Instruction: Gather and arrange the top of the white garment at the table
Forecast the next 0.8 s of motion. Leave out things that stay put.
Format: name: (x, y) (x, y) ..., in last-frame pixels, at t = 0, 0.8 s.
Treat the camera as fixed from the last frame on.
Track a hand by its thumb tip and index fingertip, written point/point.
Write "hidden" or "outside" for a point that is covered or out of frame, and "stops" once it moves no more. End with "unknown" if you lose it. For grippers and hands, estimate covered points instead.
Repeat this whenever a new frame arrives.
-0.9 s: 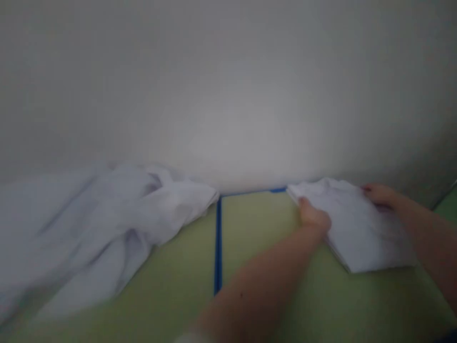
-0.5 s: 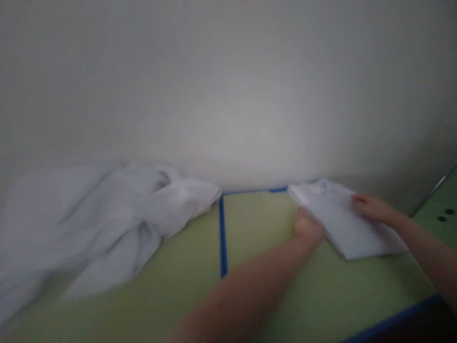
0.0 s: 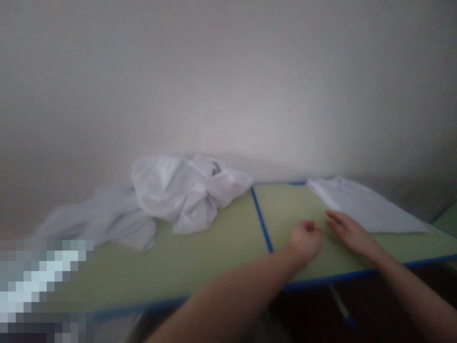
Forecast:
right hand: (328, 221)/(326, 214) (212, 202)/(215, 198)

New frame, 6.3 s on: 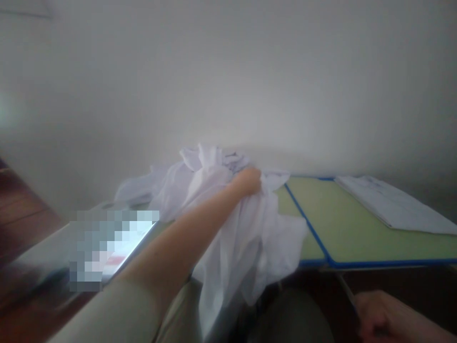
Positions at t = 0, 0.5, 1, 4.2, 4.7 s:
white collared shirt: (246, 243) (245, 240) (250, 230) (262, 225) (276, 233)
crumpled bundle of white garments: (182, 181) (182, 181) (182, 181) (182, 181) (195, 187)
left hand: (259, 183)/(258, 180) (253, 181)/(255, 180) (248, 153)/(255, 147) (269, 126)/(271, 124) (212, 194)/(222, 167)
right hand: (365, 342)/outside (325, 265)/(339, 279) unknown

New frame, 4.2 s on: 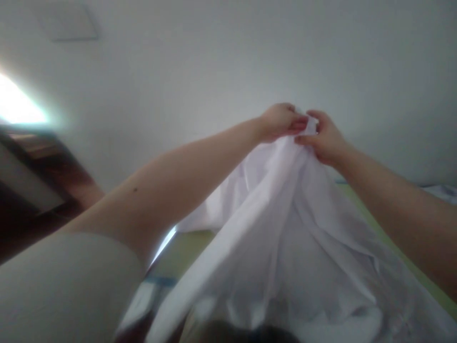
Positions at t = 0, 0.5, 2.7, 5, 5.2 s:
white collared shirt: (293, 243) (307, 252) (303, 258) (280, 264) (278, 265)
crumpled bundle of white garments: (225, 195) (216, 195) (209, 171) (193, 181) (193, 181)
left hand: (304, 121)/(306, 118) (234, 199)/(245, 169) (218, 137)/(207, 138) unknown
right hand: (294, 136)/(304, 116) (334, 148)/(337, 128) (308, 169)/(308, 152) (292, 180)/(295, 175) (294, 184)/(300, 166)

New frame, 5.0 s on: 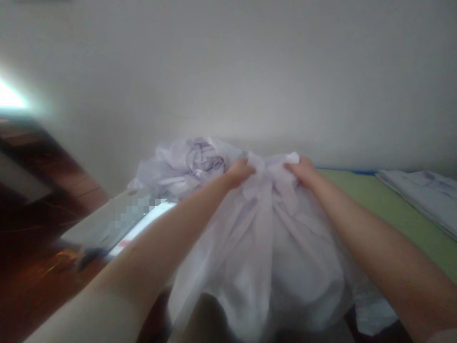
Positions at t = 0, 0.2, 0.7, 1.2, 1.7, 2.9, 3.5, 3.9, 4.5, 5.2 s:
right hand: (285, 167)/(288, 162) (287, 170)/(293, 152) (270, 195)/(279, 193) (283, 182)/(285, 184) (276, 181)/(282, 180) (298, 159)/(297, 164) (279, 186)/(285, 186) (288, 164)/(288, 170) (280, 172)/(280, 177) (280, 174)/(279, 179)

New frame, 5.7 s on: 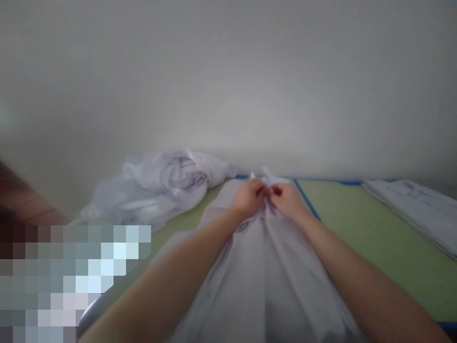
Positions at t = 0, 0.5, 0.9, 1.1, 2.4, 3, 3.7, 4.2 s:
left hand: (265, 191)/(267, 194) (263, 191)/(268, 193) (265, 189)/(267, 196) (263, 188)/(265, 195) (266, 195)/(269, 183) (262, 202)/(266, 199) (275, 186)/(271, 187) (261, 175)/(262, 174)

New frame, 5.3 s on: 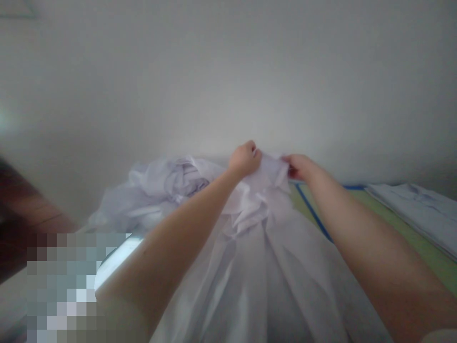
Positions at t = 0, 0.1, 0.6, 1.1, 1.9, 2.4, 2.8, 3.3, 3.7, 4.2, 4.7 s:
white collared shirt: (258, 262) (258, 262) (258, 263) (257, 265) (256, 267) (258, 266) (256, 263) (259, 280) stops
left hand: (257, 151)/(256, 154) (255, 152)/(254, 155) (253, 157)/(252, 157) (249, 157)/(248, 158) (242, 156)/(242, 160) (255, 190)/(257, 173) (243, 169)/(243, 158) (252, 222)/(243, 215) (254, 228)/(255, 233) (269, 218)/(266, 216) (263, 214)/(259, 217)

